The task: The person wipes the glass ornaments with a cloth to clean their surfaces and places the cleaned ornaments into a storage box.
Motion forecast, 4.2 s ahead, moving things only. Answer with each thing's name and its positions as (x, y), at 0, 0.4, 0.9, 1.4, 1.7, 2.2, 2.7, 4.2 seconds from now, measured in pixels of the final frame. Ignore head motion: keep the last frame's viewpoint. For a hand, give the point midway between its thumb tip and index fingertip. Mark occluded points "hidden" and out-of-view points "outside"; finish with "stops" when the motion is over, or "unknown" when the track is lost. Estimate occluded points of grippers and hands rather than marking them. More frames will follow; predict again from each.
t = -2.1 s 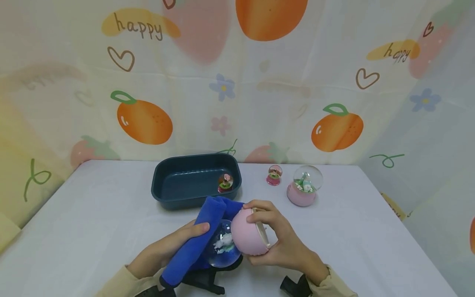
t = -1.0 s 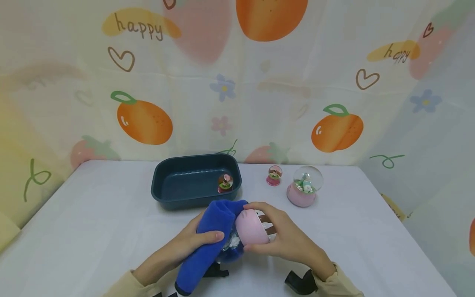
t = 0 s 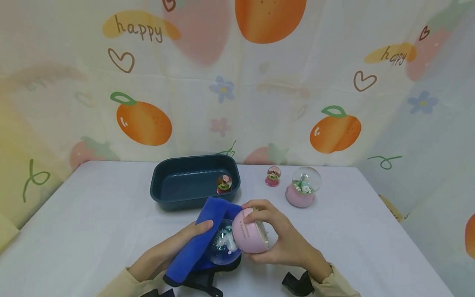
blue cleaning cloth: (200, 238) (205, 232) (208, 237) (208, 239) (209, 240) (211, 234) (201, 217) (213, 231)
large snow globe with pale pink base: (237, 236) (241, 225) (245, 226) (243, 224) (243, 225) (246, 220) (245, 221) (244, 230)
left hand: (209, 216) (211, 209) (218, 216) (216, 215) (217, 216) (211, 209) (198, 200) (217, 213)
right hand: (242, 237) (244, 219) (246, 213) (236, 218) (233, 219) (237, 214) (237, 222) (234, 231)

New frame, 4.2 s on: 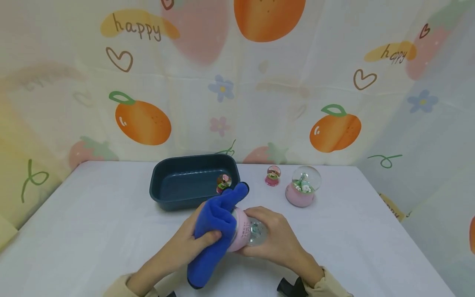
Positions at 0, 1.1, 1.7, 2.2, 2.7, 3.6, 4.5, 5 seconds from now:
blue cleaning cloth: (213, 231) (213, 232) (212, 233) (202, 226) (203, 223) (213, 233) (214, 233) (205, 229)
large snow globe with pale pink base: (244, 230) (243, 232) (240, 233) (238, 222) (240, 220) (239, 227) stops
left hand: (217, 213) (218, 214) (219, 220) (208, 207) (205, 206) (220, 218) (222, 218) (210, 207)
right hand: (233, 231) (233, 232) (230, 231) (234, 221) (237, 218) (235, 224) stops

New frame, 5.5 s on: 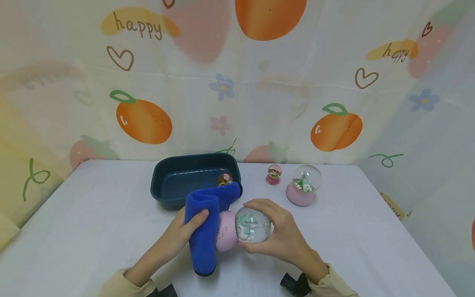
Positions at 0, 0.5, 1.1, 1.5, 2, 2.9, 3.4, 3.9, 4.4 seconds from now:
blue cleaning cloth: (206, 223) (210, 231) (207, 232) (212, 235) (202, 232) (203, 232) (206, 233) (203, 232) (208, 233)
large snow globe with pale pink base: (239, 228) (237, 233) (237, 235) (239, 236) (235, 241) (237, 232) stops
left hand: (206, 204) (217, 214) (210, 209) (221, 219) (213, 211) (211, 210) (215, 214) (213, 212) (217, 213)
right hand: (238, 225) (234, 229) (235, 230) (234, 232) (232, 240) (237, 223) (239, 226) stops

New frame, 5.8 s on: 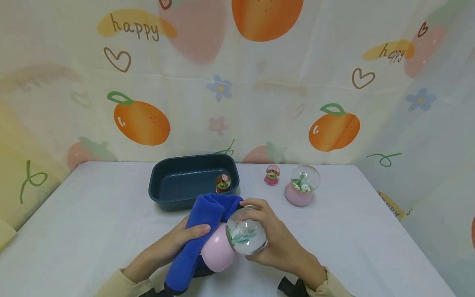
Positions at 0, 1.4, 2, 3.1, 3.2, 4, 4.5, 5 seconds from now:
blue cleaning cloth: (196, 237) (205, 241) (200, 233) (197, 239) (197, 241) (200, 230) (205, 238) (198, 235)
left hand: (206, 214) (217, 217) (210, 212) (207, 211) (206, 213) (207, 208) (214, 216) (205, 210)
right hand: (236, 232) (232, 232) (232, 234) (241, 244) (242, 242) (235, 231) (233, 241) (233, 248)

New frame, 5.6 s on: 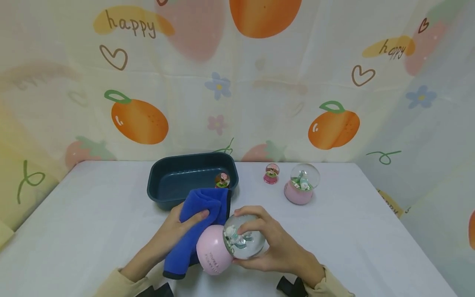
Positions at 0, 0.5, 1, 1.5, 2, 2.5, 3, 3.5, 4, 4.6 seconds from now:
blue cleaning cloth: (196, 227) (192, 237) (201, 257) stops
large snow globe with pale pink base: (230, 243) (237, 231) (244, 193) (233, 165) (221, 155) (216, 157) (215, 167) stops
left hand: (204, 205) (200, 211) (207, 233) (208, 234) (209, 239) stops
right hand: (233, 245) (235, 230) (245, 189) (229, 159) (215, 149) (208, 151) (204, 161) (207, 156) (229, 160) (253, 167)

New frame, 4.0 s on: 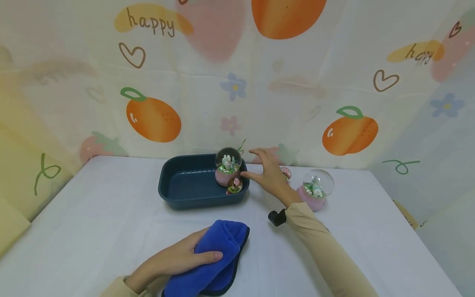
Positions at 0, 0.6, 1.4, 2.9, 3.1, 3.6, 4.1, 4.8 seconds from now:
blue cleaning cloth: (212, 258) (212, 258) (212, 259) (213, 250) (213, 246) (211, 238) (212, 245) (207, 245)
small snow globe with dark pink base: (284, 176) (284, 176) (279, 180) (269, 206) (267, 214) (252, 232) (241, 247) (236, 245)
left hand: (221, 240) (221, 239) (221, 239) (218, 228) (216, 224) (209, 217) (216, 221) (214, 222)
right hand: (241, 162) (264, 169) (272, 173) (263, 201) (259, 210) (245, 229) (230, 243) (227, 241)

